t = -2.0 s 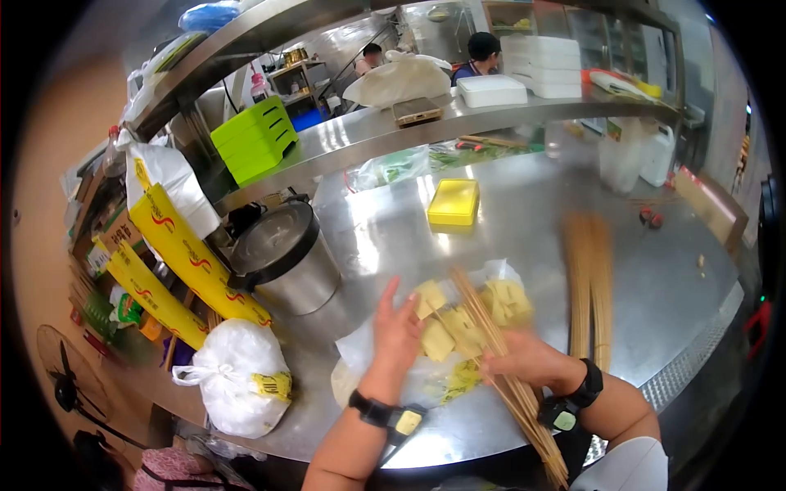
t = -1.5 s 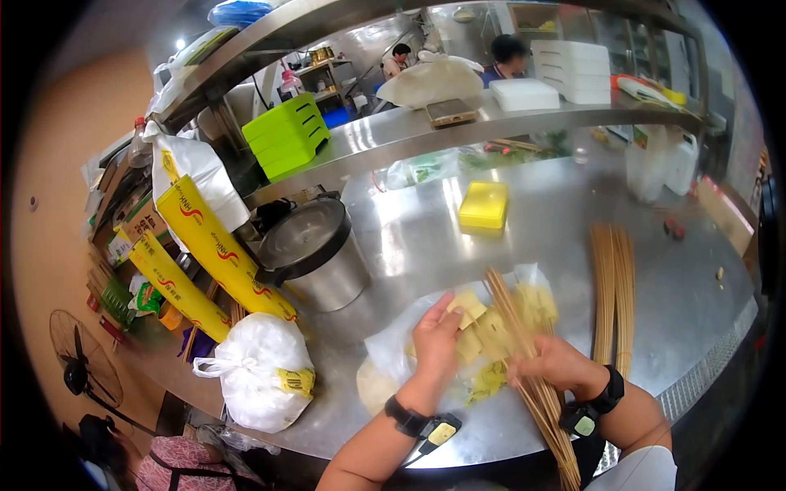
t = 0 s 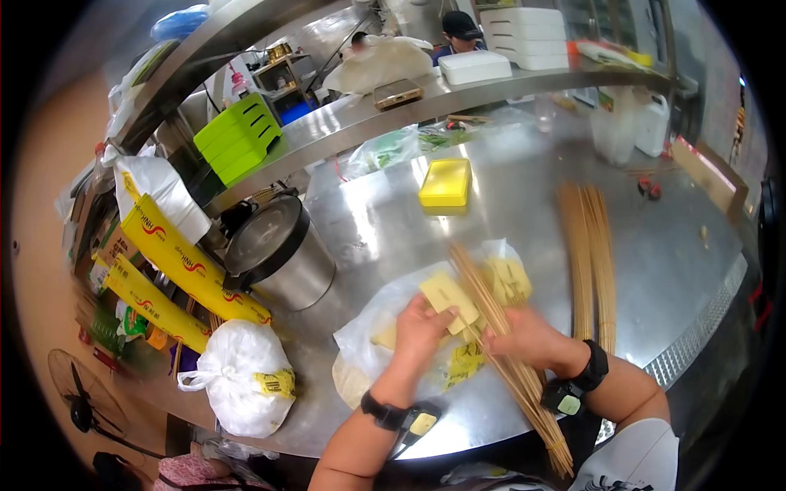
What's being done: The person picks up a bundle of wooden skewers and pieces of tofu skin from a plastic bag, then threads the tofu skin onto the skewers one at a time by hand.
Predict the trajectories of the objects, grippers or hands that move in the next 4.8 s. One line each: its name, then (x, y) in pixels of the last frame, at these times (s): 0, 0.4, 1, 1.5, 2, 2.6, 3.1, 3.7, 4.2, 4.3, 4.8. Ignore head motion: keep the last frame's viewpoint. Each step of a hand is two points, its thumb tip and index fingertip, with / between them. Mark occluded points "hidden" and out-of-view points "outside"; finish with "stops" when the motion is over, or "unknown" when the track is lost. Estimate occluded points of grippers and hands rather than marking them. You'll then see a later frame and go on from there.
yellow tofu skin piece: hidden hidden (434, 325) (435, 321) (407, 286) (403, 281) (416, 282) (427, 291) (424, 290) (420, 288) (431, 294)
left hand: (452, 303)/(445, 290) (453, 310)/(449, 295) (421, 331)/(425, 321) (423, 327)/(424, 323) (391, 284)/(393, 279) (392, 279)/(390, 272) (408, 284)/(402, 274) (422, 290)/(417, 272) (408, 283)/(405, 271) (406, 283)/(407, 273) (423, 287)/(414, 277)
right hand: (484, 342)/(488, 336) (487, 336)/(471, 327) (485, 335)/(481, 330) (484, 338)/(481, 331) (483, 342)/(487, 332) stops

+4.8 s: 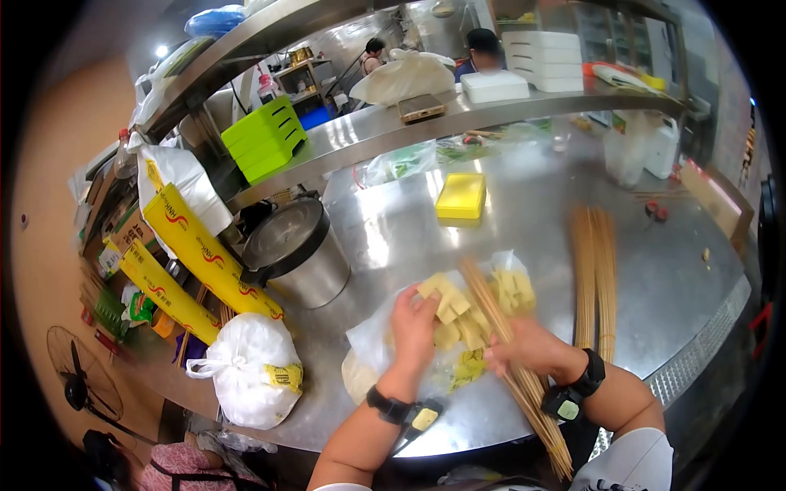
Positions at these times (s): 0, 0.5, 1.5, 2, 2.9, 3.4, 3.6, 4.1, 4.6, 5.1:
yellow tofu skin piece: (443, 298) (462, 307) hidden hidden hidden hidden hidden hidden hidden hidden
yellow tofu skin piece: hidden hidden hidden (441, 333) (442, 328) (423, 295) (420, 290) (418, 287) (431, 288) (447, 302)
left hand: (436, 291)/(428, 282) (467, 315)/(445, 293) (428, 330)/(432, 317) (431, 333)/(433, 326) (433, 331)/(433, 327) (409, 288)/(410, 282) (413, 287)/(408, 276) (412, 284)/(392, 263) (430, 288)/(417, 267) (438, 296)/(436, 283)
right hand: (487, 351)/(494, 341) (489, 344)/(498, 335) (490, 338)/(482, 333) (487, 341)/(479, 336) (490, 351)/(491, 345) stops

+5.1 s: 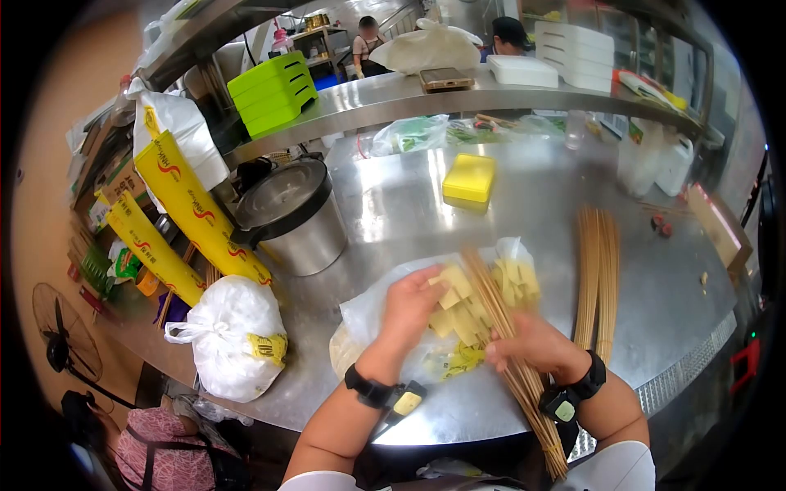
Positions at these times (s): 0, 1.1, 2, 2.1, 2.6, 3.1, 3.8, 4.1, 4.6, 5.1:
yellow tofu skin piece: (452, 285) (457, 281) (472, 299) (467, 303) hidden hidden hidden hidden hidden hidden
yellow tofu skin piece: hidden hidden hidden hidden hidden hidden hidden hidden (445, 313) (424, 275)
left hand: (443, 277)/(441, 263) (458, 286)/(447, 273) (466, 305)/(464, 293) (451, 301)/(449, 290) (429, 326)/(436, 306) (429, 304)/(430, 299) (420, 279)/(424, 275) (441, 305)/(438, 298) (444, 309)/(444, 306) (403, 261)/(408, 260)
right hand: (488, 346)/(495, 335) (491, 343)/(490, 328) (498, 331)/(489, 331) (494, 328)/(485, 327) (499, 330)/(494, 327) (492, 334)/(496, 327) stops

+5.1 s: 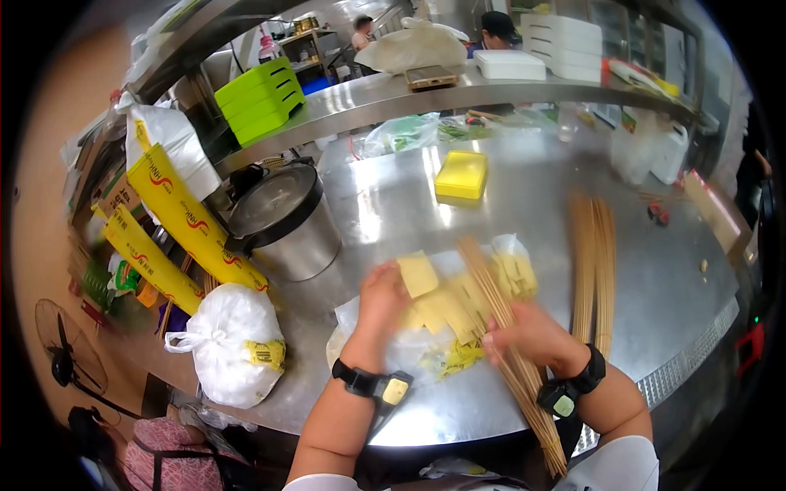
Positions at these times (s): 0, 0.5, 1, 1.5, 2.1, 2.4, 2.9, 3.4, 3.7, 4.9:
yellow tofu skin piece: (418, 275) (417, 268) (428, 265) (434, 277) (449, 289) (437, 278) (443, 287) (455, 282) (470, 294) hidden
left hand: (395, 262)/(401, 261) (411, 262)/(413, 260) (423, 266)/(432, 253) (432, 273)/(414, 246) (445, 285)/(435, 265) (427, 269)/(422, 259) (426, 270)/(426, 264) (452, 288)/(429, 270) (471, 307)/(456, 282) (428, 312)/(419, 288)
right hand: (486, 337)/(494, 326) (482, 342)/(491, 331) (484, 341)/(492, 331) (483, 341)/(493, 329) (483, 339)/(493, 328) (483, 339)/(493, 329) (482, 340)/(492, 329) (487, 328)/(496, 321) (488, 327)/(496, 320) (496, 315)/(490, 308)

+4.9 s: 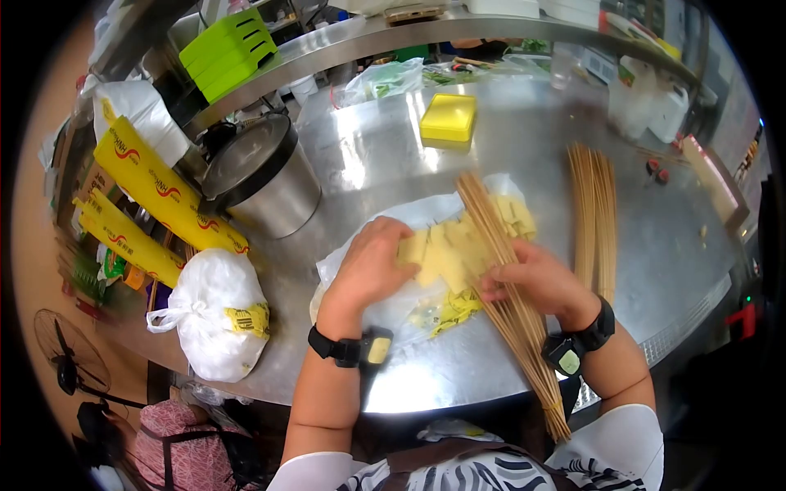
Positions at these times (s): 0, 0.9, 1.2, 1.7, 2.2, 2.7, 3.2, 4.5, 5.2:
bundle of wooden skewers: (517, 304) (520, 309) (517, 310) (522, 321) (518, 328) (513, 312) stops
yellow tofu skin piece: (415, 252) (395, 201) (401, 219) (395, 218) (403, 224) (405, 218) (399, 207) (436, 234) (425, 227)
left hand: (416, 262)/(406, 236) (398, 211)/(400, 203) (399, 213)/(400, 198) (382, 218)/(382, 207) (388, 217)/(399, 211) (396, 214)/(401, 209) (389, 204)/(394, 195) (430, 230)/(432, 213) (408, 212)/(409, 206)
right hand: (492, 265)/(485, 258) (485, 285)/(493, 271) (483, 286)/(491, 272) (481, 289)/(484, 287) (485, 289)/(492, 281) (484, 288)/(486, 282) (476, 306)/(481, 290) stops

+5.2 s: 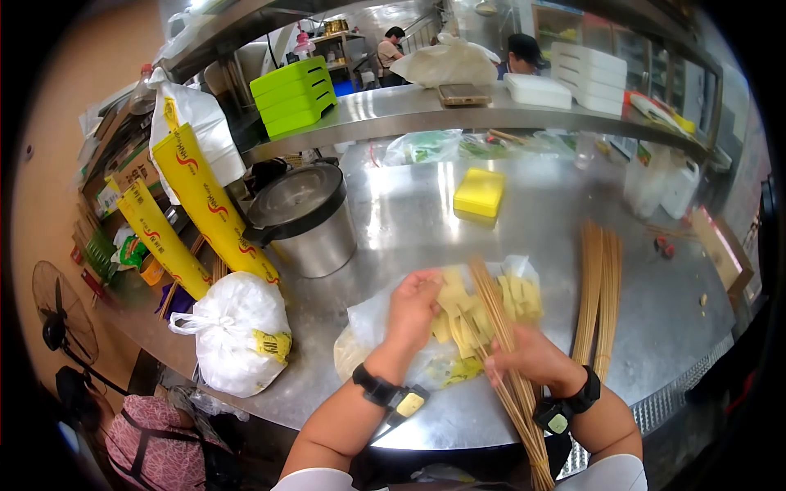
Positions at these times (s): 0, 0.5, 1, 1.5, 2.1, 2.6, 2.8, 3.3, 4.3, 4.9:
yellow tofu skin piece: (452, 291) (464, 291) (478, 306) hidden hidden hidden hidden hidden hidden hidden
stack of yellow tofu skin pieces: hidden hidden hidden (446, 322) (441, 320) (434, 323) (423, 334) (429, 332) (440, 304) (390, 308)
left hand: (439, 276)/(440, 272) (463, 291)/(446, 272) (481, 310)/(472, 294) (443, 303)/(437, 287) (436, 338)/(438, 312) (406, 361)/(429, 339) (387, 359)/(412, 356) (407, 337)/(428, 328) (427, 302)/(433, 289) (380, 303)/(372, 281)
right hand: (489, 359)/(495, 345) (494, 349)/(502, 338) (493, 346)/(500, 337) (500, 332)/(489, 327) (500, 331)/(491, 328) (504, 327)/(496, 326) stops

